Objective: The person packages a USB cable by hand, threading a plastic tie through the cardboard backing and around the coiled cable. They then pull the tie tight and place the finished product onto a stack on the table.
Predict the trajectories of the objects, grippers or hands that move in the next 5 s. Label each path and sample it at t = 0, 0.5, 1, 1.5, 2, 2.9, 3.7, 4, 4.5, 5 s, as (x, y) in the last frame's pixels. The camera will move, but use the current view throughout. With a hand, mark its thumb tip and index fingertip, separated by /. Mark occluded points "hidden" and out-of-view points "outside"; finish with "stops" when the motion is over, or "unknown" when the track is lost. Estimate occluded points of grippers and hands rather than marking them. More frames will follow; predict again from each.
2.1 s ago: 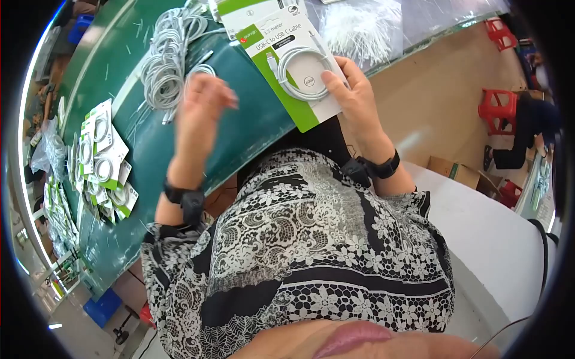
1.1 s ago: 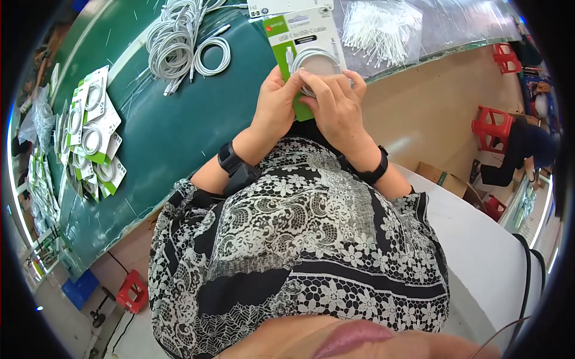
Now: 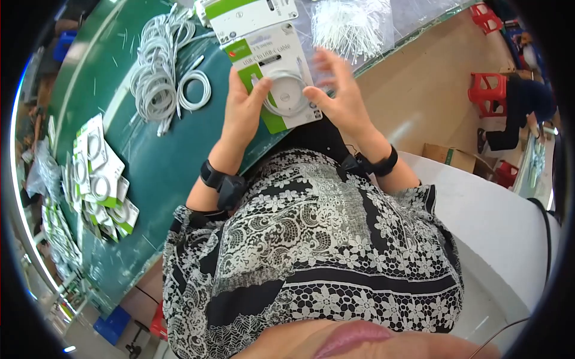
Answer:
green and white card with attached USB cable: (276, 79) (268, 76) (285, 75) (248, 68) (233, 61) (256, 46) (265, 48) (247, 48) (256, 50) (247, 49)
white plastic tie: hidden hidden hidden (321, 50) (251, 82) hidden hidden hidden hidden (273, 81)
left hand: (272, 80)/(260, 59) (271, 94)/(275, 81) (285, 90)/(289, 80) (252, 75)/(261, 75) (253, 70)/(248, 81) (237, 58)/(262, 46) (271, 71)/(266, 54) (268, 72)/(253, 55) (278, 78)/(251, 58) (263, 70)/(247, 52)
right hand: (310, 77)/(320, 52) (343, 47)/(343, 40) (354, 44)/(360, 45) (333, 56)/(325, 48) (274, 79)/(265, 76) (290, 76)/(284, 62) (302, 71)/(305, 57) (303, 56)/(304, 40) (280, 67)/(284, 49) (289, 80)/(285, 76)

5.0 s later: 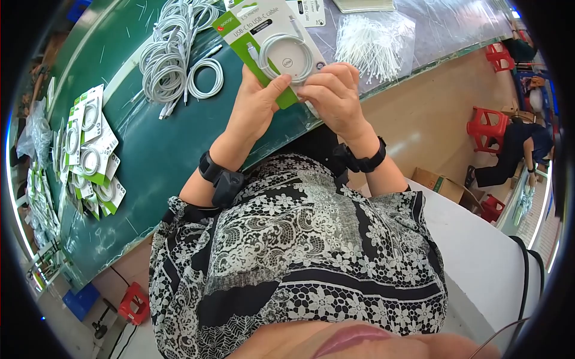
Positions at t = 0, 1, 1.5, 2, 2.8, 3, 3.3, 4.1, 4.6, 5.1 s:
green and white card with attached USB cable: (274, 49) (336, 131) (348, 146) (349, 146) (300, 35) (304, 37) (312, 40) (354, 112) (292, 51) (305, 62)
white plastic tie: (295, 88) hidden hidden hidden (323, 84) (318, 82) (314, 83) (310, 96) (308, 104) (307, 105)
left hand: (287, 74)/(273, 52) (301, 106)/(310, 89) (308, 109)/(333, 106) (308, 108)/(334, 105) (301, 81)/(285, 54) (303, 82)/(288, 55) (304, 86)/(293, 59) (309, 102)/(325, 84) (294, 92)/(285, 61) (304, 94)/(294, 63)
right hand: (310, 90)/(309, 85) (308, 105)/(304, 88) (322, 116)/(319, 99) (342, 121)/(337, 103) (333, 91)/(340, 86) (331, 88)/(335, 82) (325, 90)/(327, 82) (308, 121)/(311, 97) (348, 91)/(355, 67) (309, 97)/(323, 69)

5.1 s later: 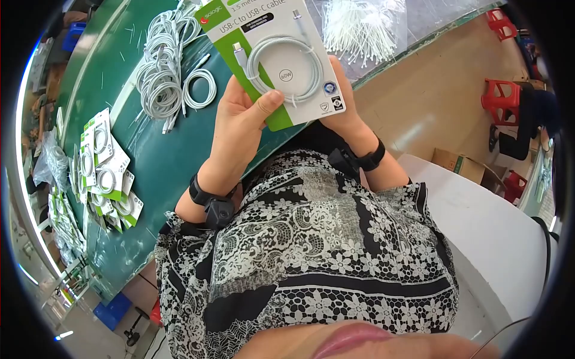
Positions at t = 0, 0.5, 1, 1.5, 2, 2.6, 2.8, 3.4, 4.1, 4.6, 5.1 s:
green and white card with attached USB cable: (277, 59) (269, 48) (259, 47) (246, 53) (237, 65) (233, 50) (230, 51) (226, 52) (238, 66) (238, 71) (226, 77)
white plastic tie: (293, 101) (295, 91) (286, 83) (276, 85) (265, 93) (261, 78) (259, 79) (251, 81) (270, 95) (267, 101) hidden
left hand: (280, 92)/(268, 62) (279, 85)/(265, 60) (279, 88)/(263, 71) (268, 92)/(256, 75) (247, 91)/(242, 71) (257, 86)/(243, 66) (254, 87)/(240, 67) (246, 91)/(233, 71) (238, 94)/(236, 73) (240, 99)/(238, 77) (220, 102)/(222, 80)
right hand: (294, 92)/(302, 61) (313, 79)/(325, 67) (296, 87)/(292, 72) (284, 85)/(280, 64) (307, 60)/(304, 49) (270, 79)/(264, 69) (267, 77)/(260, 64) (261, 78)/(257, 66) (271, 92)/(262, 77) (266, 98)/(258, 75) (268, 75)/(266, 63)

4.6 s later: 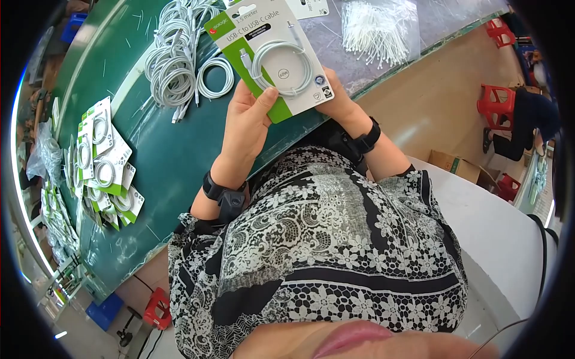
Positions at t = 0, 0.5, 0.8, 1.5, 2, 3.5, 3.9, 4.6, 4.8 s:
green and white card with attached USB cable: (272, 59) (265, 61) (257, 65) (264, 72) (210, 73) (101, 125) stops
green and white backing card: (283, 0) (283, 0) (283, 0) (283, 0) (283, 0) (278, 2) outside (273, 27) (268, 27)
coiled white USB cable: (215, 77) (215, 77) (215, 77) (215, 77) hidden hidden (224, 82) (285, 44) (286, 42)
left hand: (272, 87)/(269, 66) (249, 89)/(249, 68) (244, 99)/(240, 76) (242, 93)/(242, 85) (175, 128)/(162, 116) (254, 14)/(231, 9) (223, 4)/(212, 7) (249, 36)/(257, 28) (251, 46)/(260, 37)
right hand: (292, 90)/(287, 66) (292, 68)/(289, 56) (280, 38)/(262, 44) (260, 55)/(250, 57) (258, 57)/(253, 46) (243, 104)/(234, 91) (241, 96)/(241, 87) (310, 24)/(301, 29) (305, 22)/(297, 29)

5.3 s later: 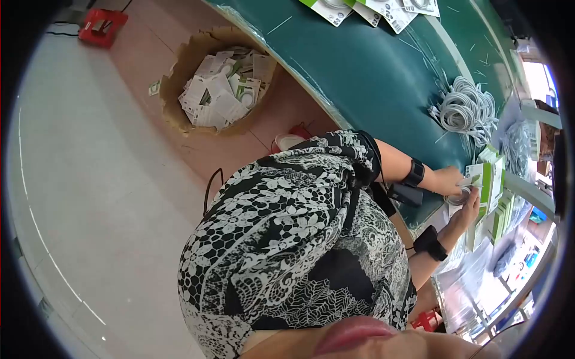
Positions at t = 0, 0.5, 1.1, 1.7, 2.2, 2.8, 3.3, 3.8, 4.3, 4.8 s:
green and white backing card: (477, 193) (467, 201) (470, 195) (465, 192) (464, 192) (471, 187) (473, 192) (472, 200) (470, 200) (466, 211)
coiled white USB cable: (459, 193) (453, 193) (460, 207) (455, 204) (456, 204) (468, 198) (469, 200) (473, 204) (468, 206) (467, 216)
left hand: (459, 194)/(457, 187) (463, 194)/(464, 196) (465, 197)/(467, 199) (460, 196)/(463, 192) (459, 196)/(461, 193) (466, 187)/(467, 183) (466, 188)/(467, 186) (466, 198)/(466, 196) (460, 194)/(462, 192) (455, 208)/(461, 203)
right hand: (476, 191)/(471, 186) (467, 177)/(468, 178) (475, 196)/(473, 197) (471, 191)/(468, 192) (474, 194)/(470, 194) (455, 202)/(467, 200) (450, 207)/(461, 200) (459, 215)/(466, 210) (454, 211)/(461, 208) (454, 217)/(462, 215)

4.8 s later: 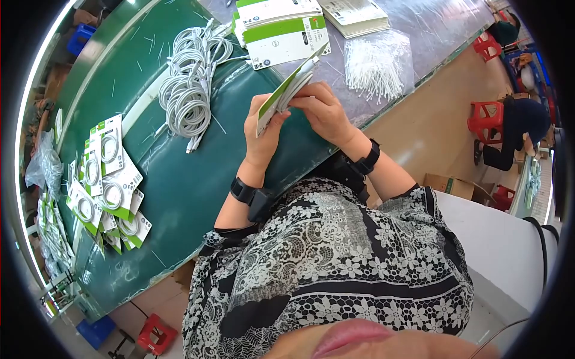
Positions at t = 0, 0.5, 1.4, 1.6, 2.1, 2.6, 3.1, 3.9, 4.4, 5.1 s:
green and white backing card: (287, 92) (280, 88) (283, 94) (282, 95) (282, 94) (283, 94) (286, 94) (286, 95) (289, 95) (304, 93)
coiled white USB cable: (296, 88) (284, 82) (288, 88) (288, 89) (282, 90) (282, 91) (284, 90) (286, 88) (284, 87) (295, 86)
left hand: (285, 110)/(280, 98) (274, 101)/(274, 90) (284, 103)/(276, 87) (284, 104)/(276, 88) unknown
right hand: (302, 106)/(292, 100) (300, 103)/(292, 95) (301, 89)/(300, 83) (300, 79)/(300, 71) (300, 93)/(300, 80) (297, 120)/(297, 114) (310, 111)/(301, 100) (304, 109)/(298, 100) (365, 87)/(368, 84) (378, 78)/(381, 79)

